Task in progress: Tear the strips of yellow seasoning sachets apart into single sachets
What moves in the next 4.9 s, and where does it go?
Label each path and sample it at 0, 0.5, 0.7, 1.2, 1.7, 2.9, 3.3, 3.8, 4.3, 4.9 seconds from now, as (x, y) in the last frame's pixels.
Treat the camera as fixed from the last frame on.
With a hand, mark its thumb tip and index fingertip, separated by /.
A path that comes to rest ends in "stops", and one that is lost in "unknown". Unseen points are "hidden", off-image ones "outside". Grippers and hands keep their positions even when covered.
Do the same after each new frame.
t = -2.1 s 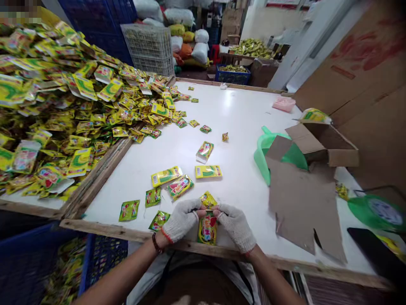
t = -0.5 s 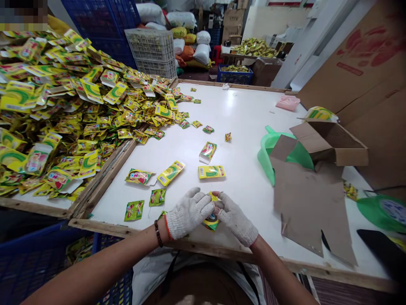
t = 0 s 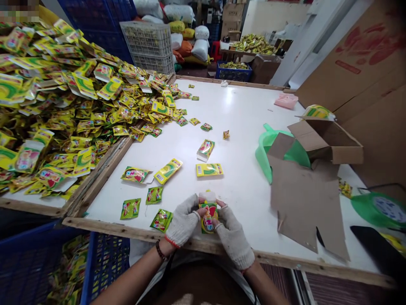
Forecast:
yellow seasoning box: (208, 215) (206, 224) (206, 225) (207, 226) (206, 225) (26, 277) hidden hidden hidden hidden
yellow seasoning box: (209, 170) (209, 170) (209, 170) (209, 170) (209, 170) (205, 170) (209, 188) (208, 209) (208, 225) (204, 226)
left hand: (206, 209)/(204, 200) (205, 211)/(207, 203) (204, 212)/(206, 203) (203, 214)/(203, 210) (204, 209)/(206, 212) unknown
right hand: (215, 219)/(216, 201) (216, 209)/(213, 198) (215, 210)/(210, 206) (215, 207)/(209, 206) (213, 211)/(208, 208) (215, 177)/(206, 166) (218, 192)/(216, 185) (217, 202)/(216, 191) (218, 213)/(215, 211) (213, 209)/(209, 206)

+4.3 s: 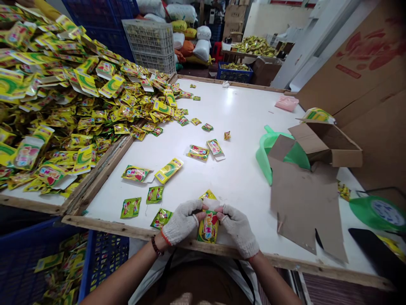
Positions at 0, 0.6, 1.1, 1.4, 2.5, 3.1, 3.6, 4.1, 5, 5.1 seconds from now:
yellow seasoning box: (209, 225) (206, 225) (201, 218) hidden hidden hidden hidden hidden hidden hidden
yellow seasoning box: (169, 171) (169, 171) (169, 171) (177, 169) (209, 224) (209, 226) (207, 232) (124, 263) hidden hidden
yellow seasoning box: (137, 175) (137, 175) (137, 175) (137, 175) (137, 175) (137, 175) (137, 175) (162, 191) (209, 223) (208, 224)
left hand: (207, 214)/(208, 210) (204, 207)/(203, 213) (193, 201)/(194, 193) (176, 179)/(176, 164) (206, 215)/(206, 211) (209, 205)/(207, 208) (206, 221)/(208, 219) (147, 179)/(159, 169) (205, 213)/(206, 203) (206, 216)/(208, 209)
right hand: (218, 213)/(215, 211) (213, 209)/(209, 206) (209, 210)/(205, 205) (164, 249)/(158, 242) (218, 222)/(217, 209) (215, 208)/(210, 205) (217, 225)/(210, 218) (159, 247)/(153, 236) (219, 218)/(217, 207) (218, 218)/(215, 209)

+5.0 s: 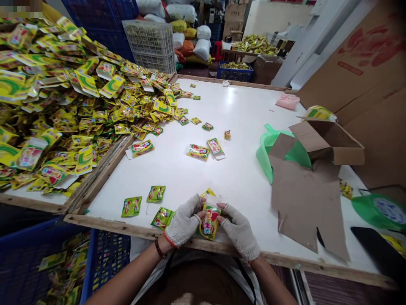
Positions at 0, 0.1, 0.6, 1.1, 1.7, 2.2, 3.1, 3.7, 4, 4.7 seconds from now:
yellow seasoning box: (198, 152) (198, 152) (198, 152) (198, 152) (202, 153) (211, 189) (205, 222) stops
left hand: (205, 212)/(206, 202) (205, 214)/(208, 208) (204, 210)/(207, 210) (204, 214)/(206, 220) (196, 156)/(204, 146) (207, 189)/(217, 182) (202, 208)/(206, 208) (201, 211)/(202, 193) (200, 206)/(202, 210) (202, 196)/(197, 203)
right hand: (219, 216)/(217, 205) (218, 216)/(215, 207) (213, 210)/(209, 207) (216, 217)/(210, 212) (164, 254)/(155, 244) (214, 190)/(211, 190) (213, 214)/(212, 205) (214, 212)/(211, 208) (211, 208)/(205, 206) (211, 212)/(206, 208)

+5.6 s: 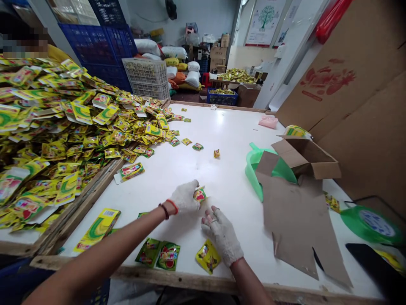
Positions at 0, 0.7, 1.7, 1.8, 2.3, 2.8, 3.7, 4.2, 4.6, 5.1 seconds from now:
yellow seasoning box: (200, 196) (194, 244) (190, 257) (190, 257) outside hidden hidden hidden hidden hidden
yellow seasoning box: (98, 230) (98, 230) (98, 230) (98, 230) (91, 239) (164, 249) (188, 247) (188, 253) (186, 253) (185, 257)
left hand: (199, 202)/(198, 190) (191, 236)/(187, 223) (187, 236)/(189, 245) (183, 246)/(190, 251) (121, 217)/(113, 204) (182, 222)/(183, 231) (186, 240)/(180, 231) (189, 240)/(190, 238) (190, 233)/(192, 239) (186, 260)/(189, 260)
right hand: (208, 214)/(210, 206) (203, 234)/(203, 224) (200, 240)/(192, 236) (200, 248)/(192, 238) (136, 298)/(123, 291) (183, 247)/(171, 236) (195, 250)/(196, 238) (199, 238)/(194, 235) (196, 233)/(191, 235) (202, 255)/(193, 243)

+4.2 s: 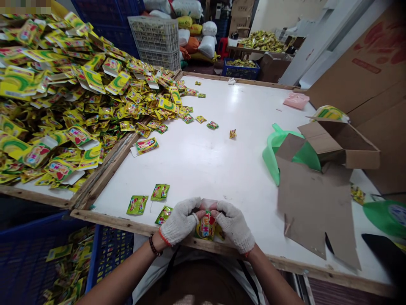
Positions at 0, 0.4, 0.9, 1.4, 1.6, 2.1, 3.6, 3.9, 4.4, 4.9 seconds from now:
yellow seasoning box: (146, 146) (146, 146) (146, 146) (149, 143) (178, 164) (204, 198) (204, 223) (193, 205) hidden hidden
yellow seasoning box: hidden hidden hidden hidden (186, 159) (186, 159) (186, 159) (186, 159) (207, 177) (201, 212)
left hand: (205, 211)/(205, 210) (206, 206)/(208, 211) (204, 228)/(205, 228) (151, 147)/(149, 141) (170, 168)/(176, 164) (204, 194)/(196, 184) (202, 216)/(204, 219) (196, 168)/(194, 169) (206, 184)/(209, 175) (200, 202)/(194, 191)
right hand: (214, 211)/(208, 208) (212, 206)/(206, 208) (217, 225)/(208, 214) (170, 248)/(161, 233) (206, 201)/(204, 189) (207, 205)/(206, 202) (214, 219)/(206, 210) (203, 202)/(198, 197) (216, 197)/(214, 187) (211, 211)/(214, 197)

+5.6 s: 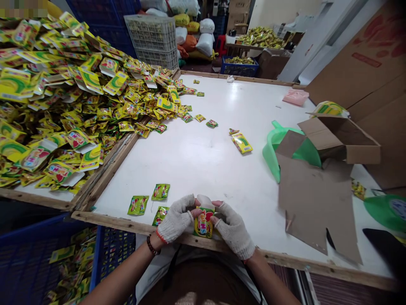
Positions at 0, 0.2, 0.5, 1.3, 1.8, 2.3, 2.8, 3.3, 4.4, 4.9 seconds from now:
yellow seasoning box: (242, 143) (242, 143) (242, 143) (242, 143) (242, 143) (237, 142) (203, 205) (206, 219) (204, 224) hidden
left hand: (202, 210)/(200, 208) (201, 206)/(200, 205) (202, 206)/(202, 204) (202, 199)/(199, 206) (203, 212)/(205, 214) (147, 210)/(147, 195) (206, 197)/(205, 187) (205, 211)/(206, 206) (202, 216)/(205, 216) (190, 189)/(191, 185)
right hand: (213, 217)/(212, 203) (214, 217)/(213, 201) (213, 210)/(208, 208) (213, 201)/(208, 205) (213, 213)/(206, 212) (236, 148)/(239, 140) (218, 207)/(219, 198) (215, 210)/(210, 208) (215, 212)/(208, 208) (243, 183)/(243, 173)

